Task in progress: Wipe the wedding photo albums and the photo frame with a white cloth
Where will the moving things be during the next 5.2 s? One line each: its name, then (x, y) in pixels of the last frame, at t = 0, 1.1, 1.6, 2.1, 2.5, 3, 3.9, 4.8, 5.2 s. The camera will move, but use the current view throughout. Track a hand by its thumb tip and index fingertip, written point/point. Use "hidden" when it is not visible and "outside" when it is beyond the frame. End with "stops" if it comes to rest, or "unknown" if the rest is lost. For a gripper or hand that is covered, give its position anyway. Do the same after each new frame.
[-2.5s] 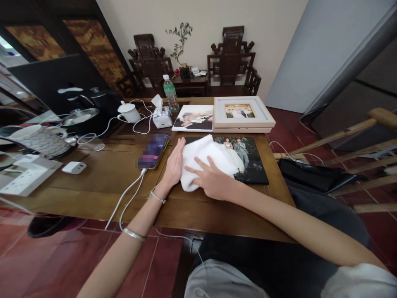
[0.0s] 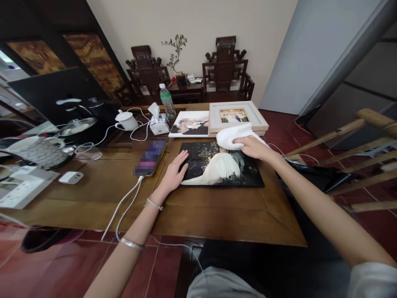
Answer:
white cloth: (240, 138) (232, 139) (241, 187) (226, 141) (230, 162) (221, 165) (226, 186) (219, 171) (225, 158)
right hand: (244, 148)/(230, 146) (233, 149)/(218, 149) (243, 214)/(223, 214) (225, 152)/(211, 150) (230, 182)/(213, 178) (222, 183)/(206, 181) (225, 211)/(209, 210) (213, 194)/(204, 193) (223, 174)/(208, 170)

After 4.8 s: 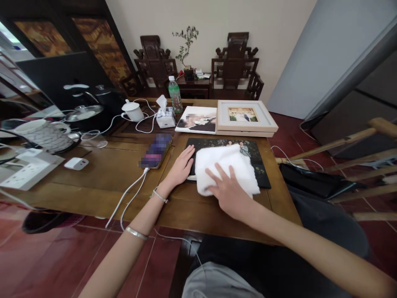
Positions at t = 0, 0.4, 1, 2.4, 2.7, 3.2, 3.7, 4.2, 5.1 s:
white cloth: (225, 170) (232, 156) (217, 172) (258, 161) (255, 182) (245, 136) (260, 190) (239, 139) (232, 155)
right hand: (218, 192)/(208, 190) (229, 172)/(214, 167) (210, 198)/(208, 200) (262, 184)/(244, 181) (260, 210)/(240, 209) (251, 146)/(237, 147) (269, 219)/(247, 218) (238, 150)/(224, 149) (230, 169)/(215, 166)

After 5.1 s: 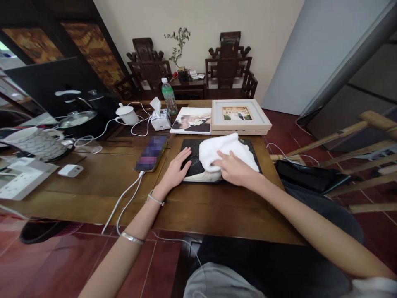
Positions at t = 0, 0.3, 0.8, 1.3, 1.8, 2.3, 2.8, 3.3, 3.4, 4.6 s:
white cloth: (226, 154) (221, 137) (226, 188) (215, 137) (222, 179) (219, 149) (224, 173) (221, 142) (212, 139) (249, 164)
left hand: (192, 161)/(194, 152) (191, 160)/(194, 152) (191, 160)/(194, 151) (191, 160)/(194, 151) (191, 160)/(195, 151) (188, 157)/(192, 147) (193, 162)/(190, 144) (192, 161)/(195, 151) stops
right hand: (226, 169)/(211, 166) (219, 148)/(207, 147) (219, 212)/(207, 211) (211, 148)/(201, 147) (213, 202)/(205, 199) (205, 161)/(199, 155) (221, 197)/(211, 198) (214, 151)/(203, 146) (205, 148)/(194, 145) (255, 187)/(239, 184)

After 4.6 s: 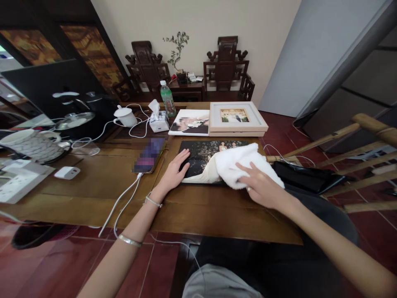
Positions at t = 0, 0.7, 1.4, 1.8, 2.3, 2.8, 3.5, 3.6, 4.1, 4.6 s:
white cloth: (246, 166) (245, 155) (239, 147) (243, 154) (239, 170) (228, 144) (225, 157) (223, 147) (224, 173) (217, 150)
right hand: (252, 188)/(236, 184) (249, 174)/(234, 172) (243, 159)/(229, 159) (245, 172)/(230, 169) (244, 192)/(227, 190) (228, 159)/(214, 155) (224, 175)/(209, 169) (220, 163)/(206, 157) (217, 199)/(206, 197) (213, 164)/(199, 159)

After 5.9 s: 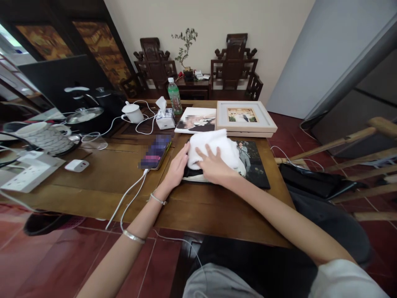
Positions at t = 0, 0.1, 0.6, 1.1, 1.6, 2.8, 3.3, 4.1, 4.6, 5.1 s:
white cloth: (213, 151) (208, 157) (241, 164) (203, 138) (248, 140) (250, 148) (252, 187) (235, 170) (224, 149) (223, 165)
left hand: (188, 155)/(192, 143) (182, 153)/(187, 141) (196, 161)/(198, 149) stops
right hand: (206, 168)/(197, 164) (202, 177)/(192, 175) (244, 187)/(224, 184) (196, 147)/(186, 147) (247, 150)/(234, 148) (250, 162)/(236, 159) (260, 213)/(240, 212) (231, 194)/(217, 191) (219, 162)/(207, 159) (215, 186)/(205, 183)

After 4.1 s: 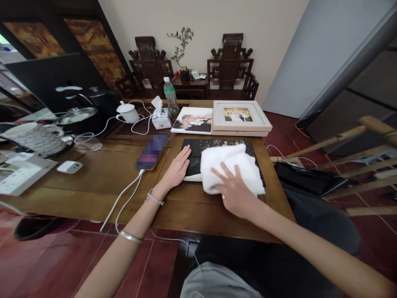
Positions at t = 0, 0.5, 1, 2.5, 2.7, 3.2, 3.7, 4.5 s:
white cloth: (231, 169) (220, 149) (219, 164) (237, 152) (216, 140) (225, 141) (255, 180) (246, 158)
right hand: (227, 193)/(213, 190) (215, 161)/(203, 159) (211, 185)/(201, 183) (234, 168)/(221, 166) (209, 150)/(198, 147) (222, 152)/(211, 150) (258, 210)/(243, 208) (247, 180)/(231, 177)

